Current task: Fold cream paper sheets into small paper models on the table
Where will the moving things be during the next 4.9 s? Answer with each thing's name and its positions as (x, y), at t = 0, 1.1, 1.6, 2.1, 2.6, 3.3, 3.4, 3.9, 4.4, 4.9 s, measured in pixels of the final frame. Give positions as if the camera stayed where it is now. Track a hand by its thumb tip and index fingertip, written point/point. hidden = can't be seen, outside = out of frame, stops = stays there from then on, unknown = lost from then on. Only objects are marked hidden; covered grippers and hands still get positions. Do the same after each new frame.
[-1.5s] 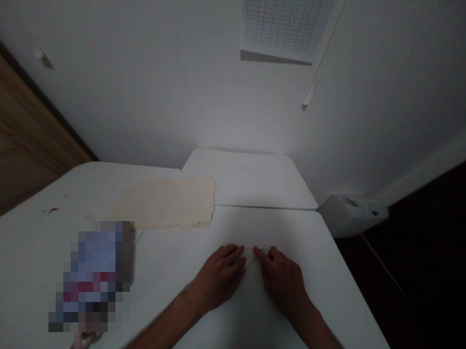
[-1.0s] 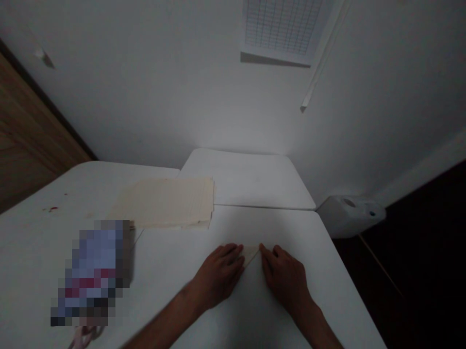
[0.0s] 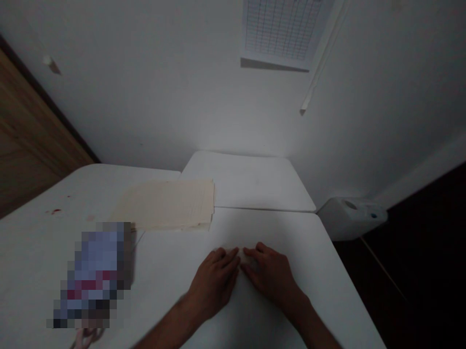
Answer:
left hand: (235, 271)/(244, 262) (232, 276)/(233, 255) (229, 274)/(229, 254) (228, 280)/(236, 255) (227, 280)/(238, 256) (223, 286)/(246, 267) (223, 285)/(246, 267) (224, 282)/(240, 261) (230, 273)/(233, 257) (233, 259)/(241, 256)
right hand: (245, 264)/(243, 252) (244, 269)/(240, 251) (244, 269)/(240, 251) (245, 268)/(240, 250) (244, 270)/(241, 249) (254, 268)/(241, 250) (256, 268)/(243, 250) (269, 265)/(259, 248) (261, 260)/(259, 249) (249, 257)/(242, 251)

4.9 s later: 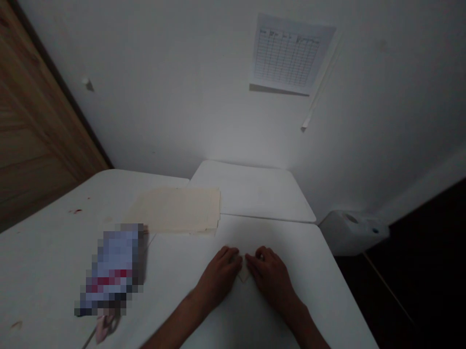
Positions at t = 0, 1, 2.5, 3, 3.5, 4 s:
small folded cream paper: (244, 269) (244, 267) (239, 248) (240, 251) stops
left hand: (237, 265)/(245, 262) (228, 263)/(233, 257) (236, 241)/(236, 239) (238, 247)/(239, 238) (240, 252)/(242, 242) (240, 252)/(242, 243)
right hand: (252, 264)/(246, 258) (259, 267)/(259, 258) (252, 272)/(241, 272) (246, 266)/(245, 256) stops

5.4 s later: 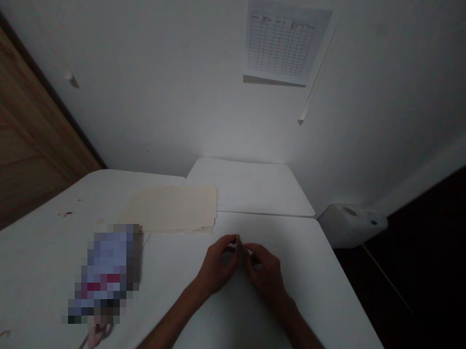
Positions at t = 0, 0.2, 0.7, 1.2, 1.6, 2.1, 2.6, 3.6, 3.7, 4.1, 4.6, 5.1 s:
small folded cream paper: (241, 252) (242, 256) (244, 258) (243, 257) (243, 258) (243, 260) (242, 264) (244, 264) stops
left hand: (239, 253)/(242, 239) (236, 257)/(242, 240) (233, 257)/(243, 250) (224, 262)/(243, 251) (220, 266)/(245, 257) (224, 268)/(245, 263) (232, 274)/(249, 266) (241, 265)/(245, 269) (241, 264)/(245, 268) stops
right hand: (248, 256)/(243, 248) (251, 255)/(246, 248) (255, 256)/(249, 252) (253, 260)/(244, 254) (254, 263)/(241, 258) (251, 266)/(242, 262) (248, 265)/(242, 262) (251, 262)/(243, 258) (251, 259)/(244, 256) (252, 259)/(245, 249) (252, 259)/(247, 252) (258, 269)/(256, 266)

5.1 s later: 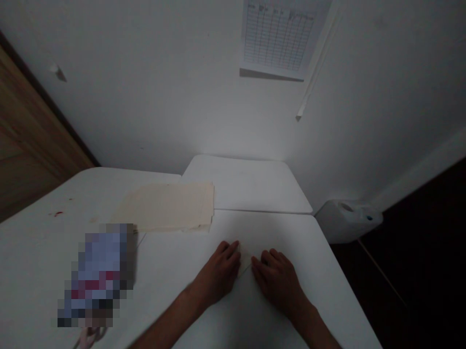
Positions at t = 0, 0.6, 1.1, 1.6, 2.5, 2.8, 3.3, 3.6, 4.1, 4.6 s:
left hand: (237, 263)/(241, 263) (238, 262)/(244, 262) (237, 263)/(243, 264) (228, 275)/(244, 263) (224, 299)/(245, 280) (223, 304)/(246, 288) (238, 263)/(242, 265) (238, 264)/(241, 267) (237, 268)/(245, 265) (235, 284)/(247, 275)
right hand: (256, 266)/(253, 264) (247, 251)/(240, 246) (247, 250)/(238, 243) (247, 252)/(239, 245) (242, 256)/(239, 244) (242, 255)/(239, 244) (246, 253)/(239, 244) (248, 257)/(243, 251) (257, 269)/(251, 260) (257, 269)/(251, 261)

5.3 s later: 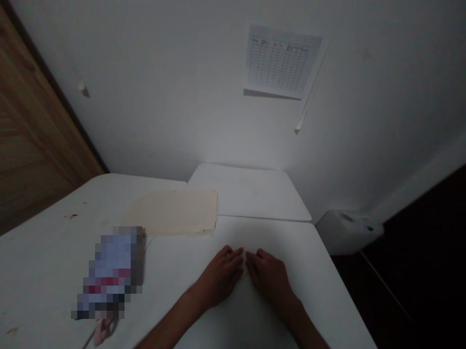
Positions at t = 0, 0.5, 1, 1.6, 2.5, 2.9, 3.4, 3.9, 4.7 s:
small folded cream paper: (245, 264) (244, 265) (243, 263) (244, 267) (246, 256) (247, 257) (242, 247) (241, 251) (240, 251)
left hand: (240, 269)/(246, 266) (241, 275)/(245, 269) (240, 274)/(243, 253) (243, 252)/(245, 259) (248, 259)/(244, 269) (246, 262)/(244, 274) (241, 253)/(240, 265) (236, 252)/(235, 246) (235, 258)/(241, 257)
right hand: (251, 261)/(247, 259) (253, 268)/(248, 260) (253, 255)/(251, 253) (249, 248)/(247, 253) (256, 244)/(254, 248) (256, 243)/(254, 247) (250, 248)/(248, 256) (249, 252)/(251, 256) (248, 258)/(241, 257)

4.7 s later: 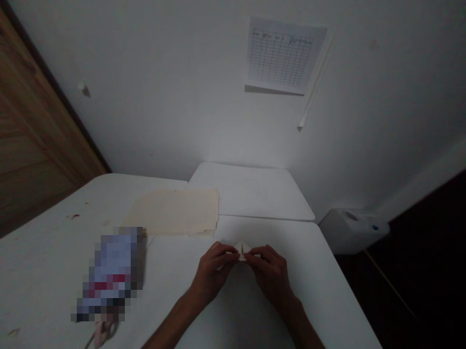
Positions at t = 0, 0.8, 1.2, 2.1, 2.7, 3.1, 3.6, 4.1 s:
small folded cream paper: (242, 252) (240, 252) (239, 252) (240, 255) (243, 258) (244, 259) stops
left hand: (237, 259)/(243, 259) (234, 256)/(232, 251) (234, 256)/(234, 242) (223, 257)/(231, 243) (229, 259)/(241, 249) (232, 254)/(238, 258) (239, 271)/(242, 262) (237, 267)/(242, 264)
right hand: (250, 260)/(243, 258) (256, 257)/(250, 254) (251, 261)/(250, 254) (261, 254)/(253, 248) (255, 252)/(248, 249) (255, 251)/(250, 254) (258, 258)/(252, 259) (257, 262)/(251, 261)

